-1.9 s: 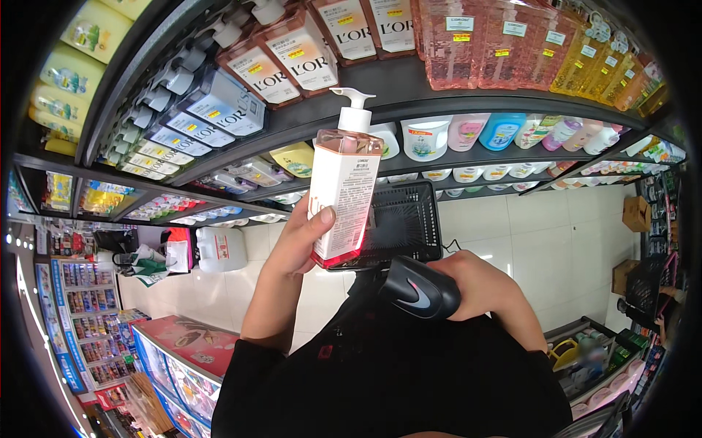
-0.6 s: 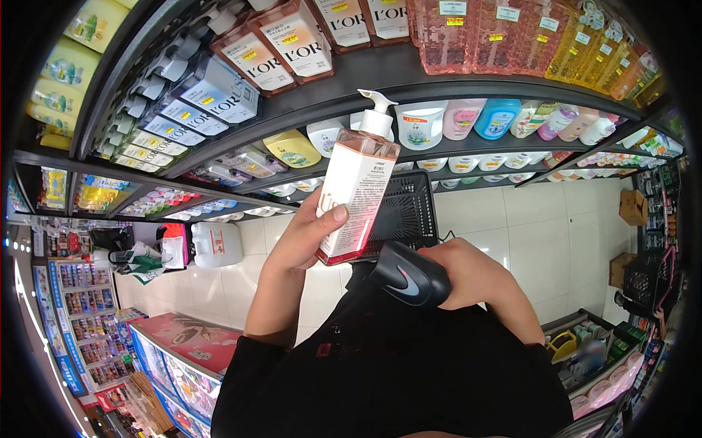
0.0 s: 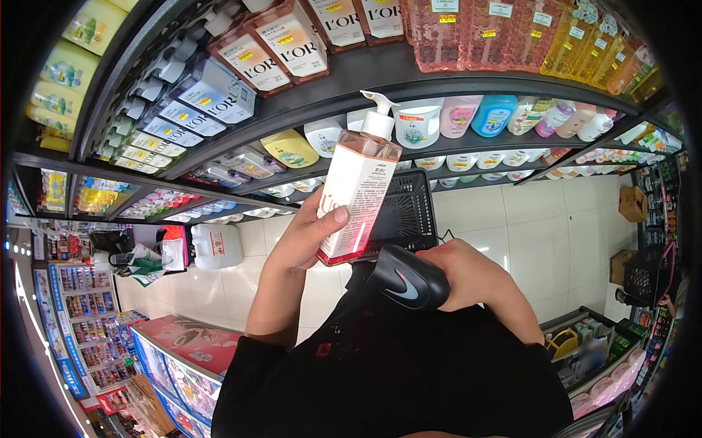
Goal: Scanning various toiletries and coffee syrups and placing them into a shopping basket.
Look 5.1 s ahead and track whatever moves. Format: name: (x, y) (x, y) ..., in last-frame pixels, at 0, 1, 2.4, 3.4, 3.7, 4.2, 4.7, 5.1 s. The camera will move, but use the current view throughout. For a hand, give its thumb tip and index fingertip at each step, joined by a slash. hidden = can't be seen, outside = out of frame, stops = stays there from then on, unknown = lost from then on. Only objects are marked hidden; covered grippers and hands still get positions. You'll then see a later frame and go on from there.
black handheld barcode scanner: (410, 279) (426, 275) (428, 255) (436, 258) (429, 250) (434, 263) (401, 237) (408, 209)
pink L'OR pump bottle: (358, 188) (333, 43) (330, 17) (332, 24) stops
pink L'OR pump bottle: hidden hidden hidden hidden (338, 217) (340, 217) (320, 228) (350, 226)
left hand: (344, 212)/(356, 182) (371, 78)/(314, 45) (362, 66)/(317, 26) (382, 161)/(381, 147) (363, 244)/(358, 239) (347, 225)/(345, 216) (329, 218)/(327, 209) (323, 179)/(319, 158)
right hand: (427, 300)/(419, 276) (436, 298)/(424, 276) (436, 279)/(427, 256) (440, 281)/(432, 255) (430, 276)/(428, 246) (423, 287)/(431, 263) (384, 265)/(394, 241) (373, 248)/(385, 217)

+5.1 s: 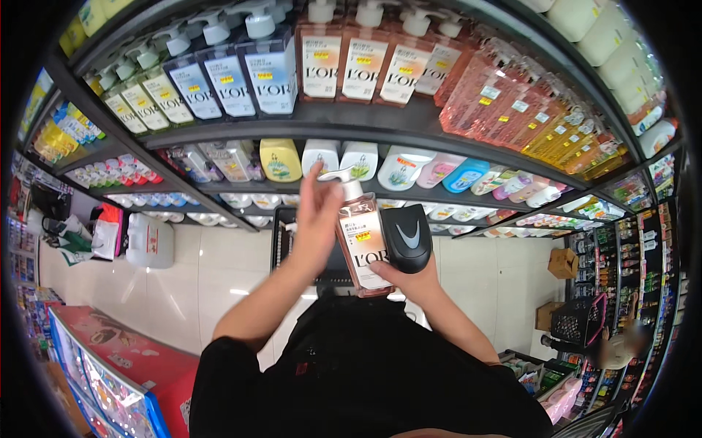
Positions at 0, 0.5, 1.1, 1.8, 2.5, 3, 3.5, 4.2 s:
black handheld barcode scanner: (407, 238) (394, 306) (375, 302) (434, 295) (459, 261) (463, 255) (462, 251) (437, 272)
pink L'OR pump bottle: (364, 243) (302, 217) (284, 219) (383, 146) (433, 83) (425, 81) (422, 78) (441, 78)
left hand: (342, 195)/(333, 175) (279, 204)/(333, 201) (266, 211)/(322, 202) (400, 169)/(364, 108) (434, 112)/(405, 81) (415, 112)/(401, 84) (416, 112)/(398, 71) (437, 141)/(438, 110)
right hand: (372, 267)/(382, 242) (396, 329)/(391, 297) (385, 326)/(377, 287) (421, 313)/(425, 289) (459, 285)/(451, 252) (465, 277)/(456, 244) (466, 273)/(454, 243) (431, 292)/(427, 259)

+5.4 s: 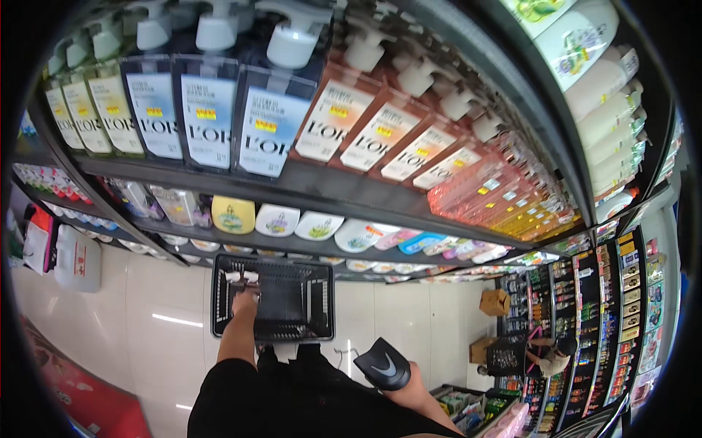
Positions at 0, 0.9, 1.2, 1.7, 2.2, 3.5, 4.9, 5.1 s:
black handheld barcode scanner: (383, 365) (370, 322) (391, 309) (394, 374) (403, 366) (390, 350) (389, 360) (389, 359)
pink L'OR pump bottle: (251, 292) (346, 345) (379, 341) (356, 334) (396, 315) (341, 125) (340, 135) (340, 135)
left hand: (257, 299)/(258, 291) (313, 296)/(309, 304) (333, 287)/(322, 266) (292, 300)/(347, 272) (328, 292)/(364, 259) (329, 156)/(303, 118) (314, 263)/(304, 234) (276, 320)/(270, 312)
right hand: (374, 387)/(375, 365) (350, 364)/(352, 322) (365, 343)/(368, 308) (409, 388)/(391, 358) (419, 378)/(403, 351) (395, 374)/(382, 345) (384, 383)/(381, 357) (388, 382)/(386, 356)

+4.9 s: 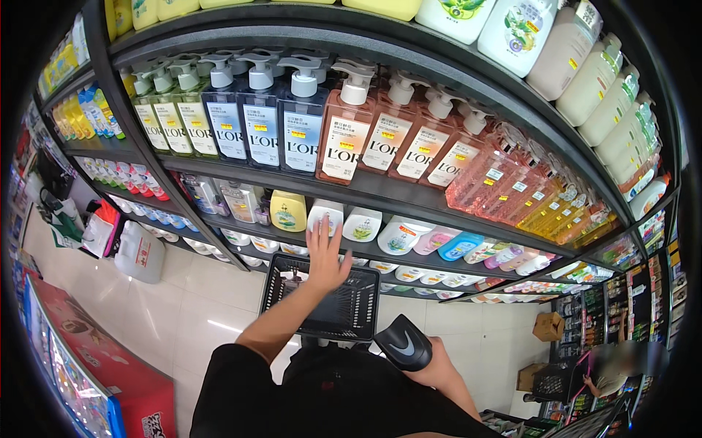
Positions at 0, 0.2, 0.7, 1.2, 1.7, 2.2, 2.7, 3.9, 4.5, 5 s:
black handheld barcode scanner: (404, 343) (405, 343) (409, 350) (413, 352) (395, 330) (373, 320) (372, 329) (400, 364) (403, 369) (384, 369)
pink L'OR pump bottle: (301, 278) (301, 278) (301, 278) (298, 280) (337, 300) (315, 307) (338, 305) (404, 329) (436, 319) (403, 329)
left hand: (347, 256)/(338, 228) (315, 316)/(311, 309) (310, 276)/(296, 270) (299, 289)/(296, 288) (330, 298)/(331, 292) (297, 257)/(315, 263) (346, 297)/(342, 276) (336, 295)/(364, 282) (349, 284)/(378, 276) (326, 285)/(358, 277)
right hand: (396, 366)/(396, 339) (401, 366)/(402, 340) (404, 371)/(406, 345) (407, 372)/(409, 350) (378, 350)/(388, 329) (348, 342)/(357, 323) (351, 348)/(364, 321) (401, 383)/(396, 359) (407, 386)/(402, 362) (388, 389)/(381, 359)

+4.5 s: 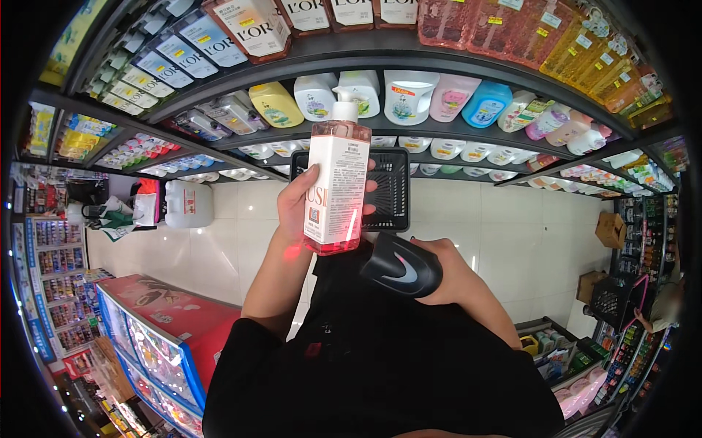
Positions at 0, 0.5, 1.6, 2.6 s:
black handheld barcode scanner: (401, 266) (376, 266) (382, 248) (394, 248)
pink L'OR pump bottle: (337, 183) (308, 187) (296, 12) outside
left hand: (307, 161)/(354, 148) (279, 167)/(329, 154) (342, 21)/outside (336, 26)/outside
right hand: (406, 290)/(402, 257) (382, 292)/(373, 253) (378, 277)/(376, 237) (393, 271)/(386, 235)

